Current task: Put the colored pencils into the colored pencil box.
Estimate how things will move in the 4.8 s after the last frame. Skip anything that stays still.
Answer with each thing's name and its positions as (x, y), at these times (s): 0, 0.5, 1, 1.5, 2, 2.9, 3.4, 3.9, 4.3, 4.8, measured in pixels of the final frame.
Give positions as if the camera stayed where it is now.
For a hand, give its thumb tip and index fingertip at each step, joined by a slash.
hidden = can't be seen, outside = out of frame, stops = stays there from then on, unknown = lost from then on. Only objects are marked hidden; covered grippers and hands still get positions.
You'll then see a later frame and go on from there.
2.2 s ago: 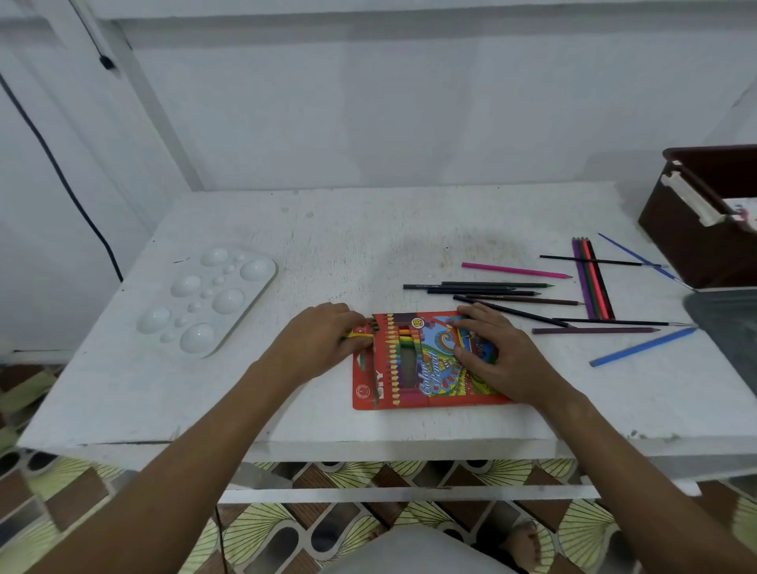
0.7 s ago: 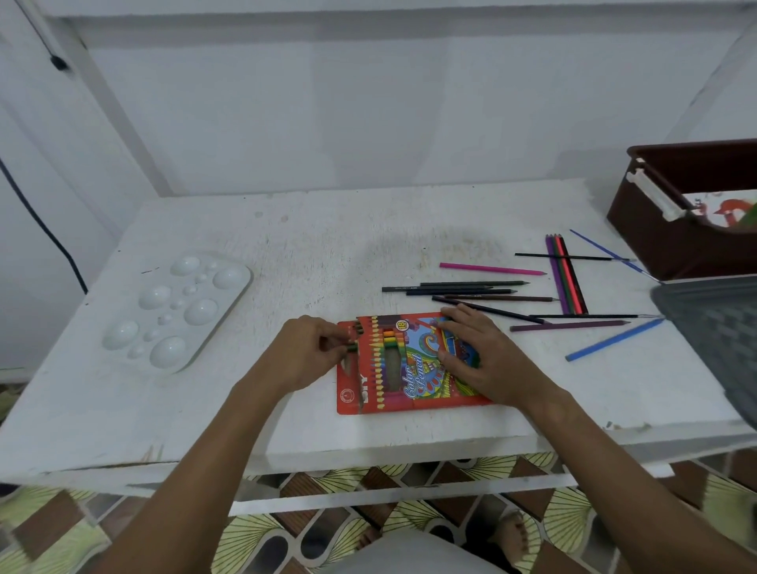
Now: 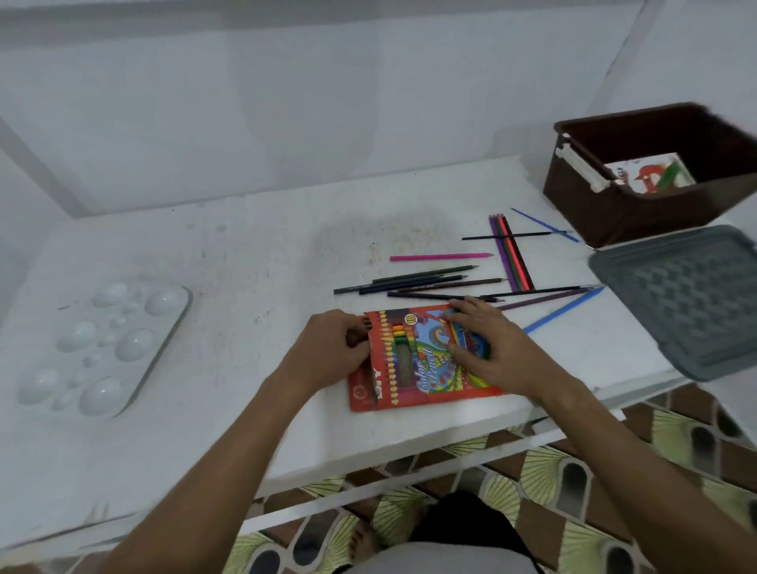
gray and black pencils: (400, 285) (416, 278) (385, 284) (355, 335) (366, 339) (367, 349) (358, 356) (365, 349) (398, 343) (408, 346)
left hand: (372, 337)/(370, 332) (378, 285)/(381, 268) (347, 295)/(347, 294) (365, 345)/(343, 333) (353, 335)/(370, 302) (350, 350)/(361, 336) (332, 369)/(330, 341) (333, 352)/(342, 337) (363, 350)/(361, 338) (368, 359)/(363, 345)

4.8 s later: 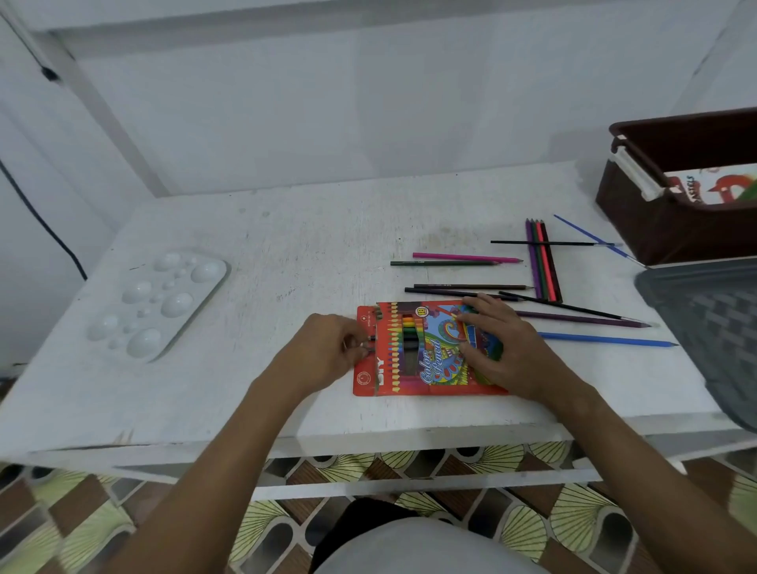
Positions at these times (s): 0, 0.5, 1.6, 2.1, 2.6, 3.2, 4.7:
pink and dark green pencils: (457, 260) (457, 260) (457, 260) (457, 260) (440, 251) (351, 301) (390, 341)
left hand: (368, 347)/(367, 334) (378, 343)/(377, 330) (384, 337)/(373, 331) (381, 283)/(379, 274) (412, 268)/(410, 258) (350, 313)/(349, 310) (377, 345)/(366, 324)

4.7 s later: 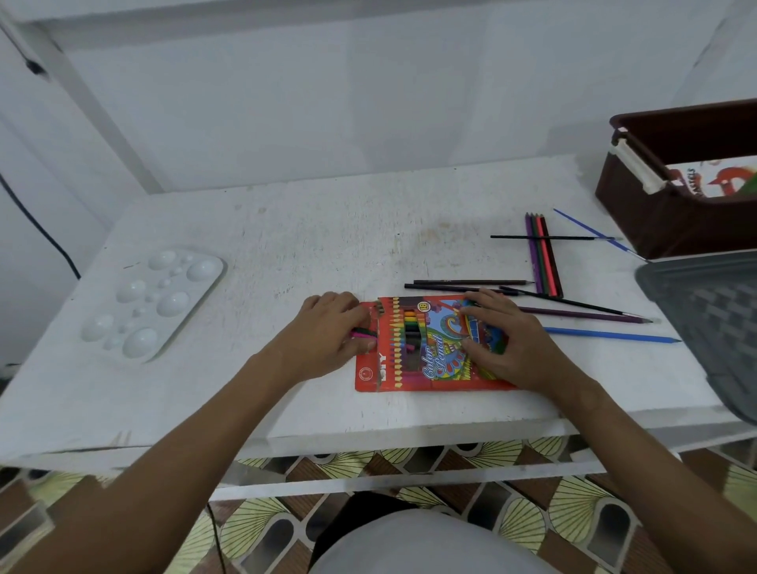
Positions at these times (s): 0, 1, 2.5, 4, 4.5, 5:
pink and dark green pencils: (390, 338) (392, 346) (413, 344) stops
brown and dark purple pencils: (468, 285) (468, 285) (468, 285) (471, 285) (337, 279) (318, 313)
left hand: (377, 343)/(366, 321) (368, 349)/(371, 325) (385, 344)/(385, 333) (432, 282)/(434, 273) (305, 300)/(306, 296) (296, 300)/(325, 265)

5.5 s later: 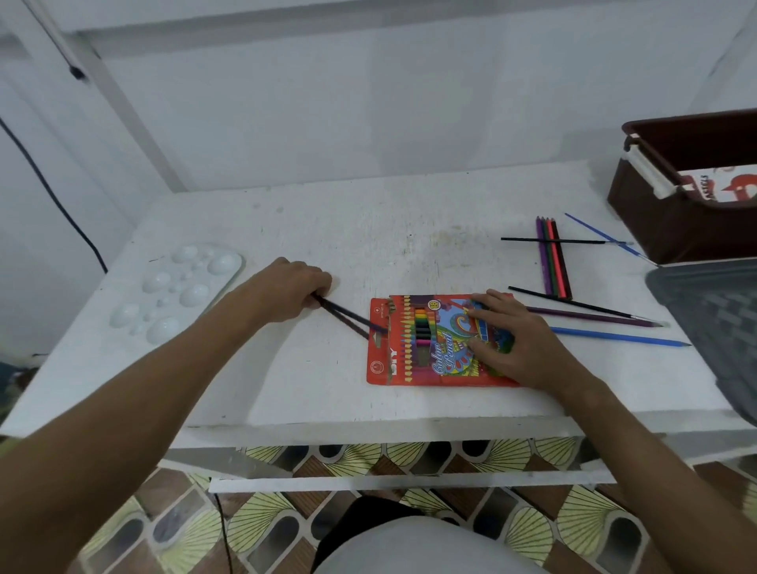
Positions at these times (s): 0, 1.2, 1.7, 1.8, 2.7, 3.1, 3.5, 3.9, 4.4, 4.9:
brown and dark purple pencils: (337, 311) (330, 344) (356, 352) (376, 350) (383, 357) (414, 351) (423, 350) stops
left hand: (313, 297)/(318, 296) (284, 356)/(298, 338) (353, 361)/(362, 348) (368, 355)/(375, 341) (367, 357)/(374, 345) (382, 357)/(380, 331) (392, 348)/(398, 338) (394, 350)/(391, 340) (387, 342)/(390, 333) (399, 308)/(394, 296)

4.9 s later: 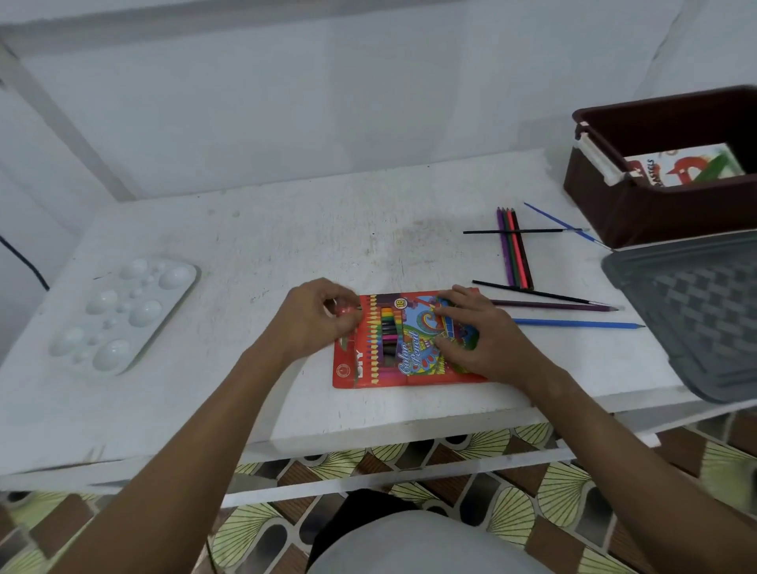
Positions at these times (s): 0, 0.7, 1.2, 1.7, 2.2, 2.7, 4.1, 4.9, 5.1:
purple and green pencils: (507, 250) (507, 250) (491, 260) (477, 265) (433, 246) (306, 365) (348, 369) (388, 360) (390, 360)
left hand: (363, 311)/(358, 299) (486, 241)/(517, 224) (478, 242)/(501, 244) (461, 259)/(474, 253) (420, 248)/(426, 244) (285, 374)/(296, 369) (332, 380)/(329, 352) (349, 370)/(354, 355) (359, 366)/(363, 351)

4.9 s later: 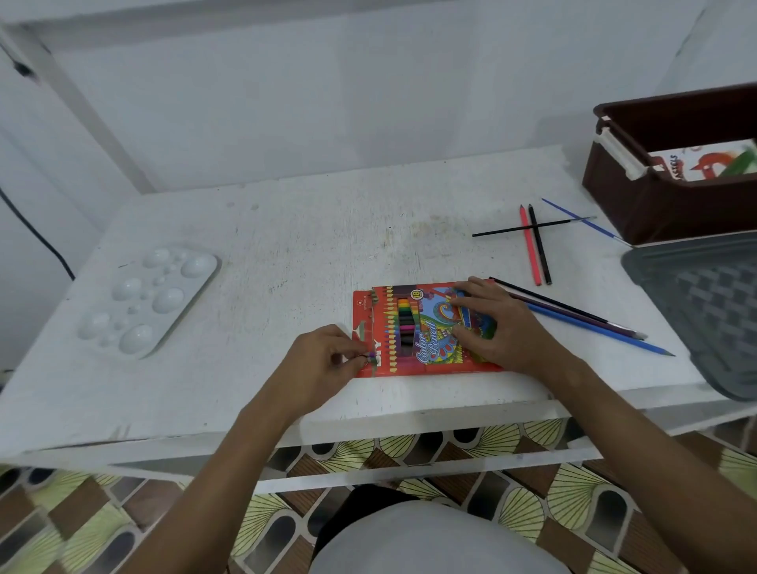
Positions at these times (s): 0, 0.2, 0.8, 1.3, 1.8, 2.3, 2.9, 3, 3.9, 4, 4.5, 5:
blue and maroon pencils: (591, 324) (591, 324) (591, 324) (591, 324) (591, 324) (585, 321) (572, 317) (569, 314) (406, 265) (398, 263) (392, 273) (295, 367)
left hand: (366, 359)/(370, 344) (376, 355)/(379, 341) (387, 361)/(379, 344) (376, 364)/(379, 354) (372, 347)/(377, 334) (458, 305)/(452, 293) (418, 325)/(410, 292) (417, 324)/(411, 291) (386, 284)/(390, 291) (394, 288)/(401, 292) (384, 303)/(389, 295) (266, 381)/(280, 377)
right hand: (452, 329)/(450, 295) (451, 329)/(450, 295) (454, 328)/(452, 296) (457, 324)/(453, 301) (460, 329)/(456, 304) (574, 332)/(575, 311) (572, 317)/(565, 304) (568, 314)/(560, 303) (403, 263)/(395, 262) (394, 268)/(386, 269) (389, 278)/(387, 278) (424, 353)/(431, 294)

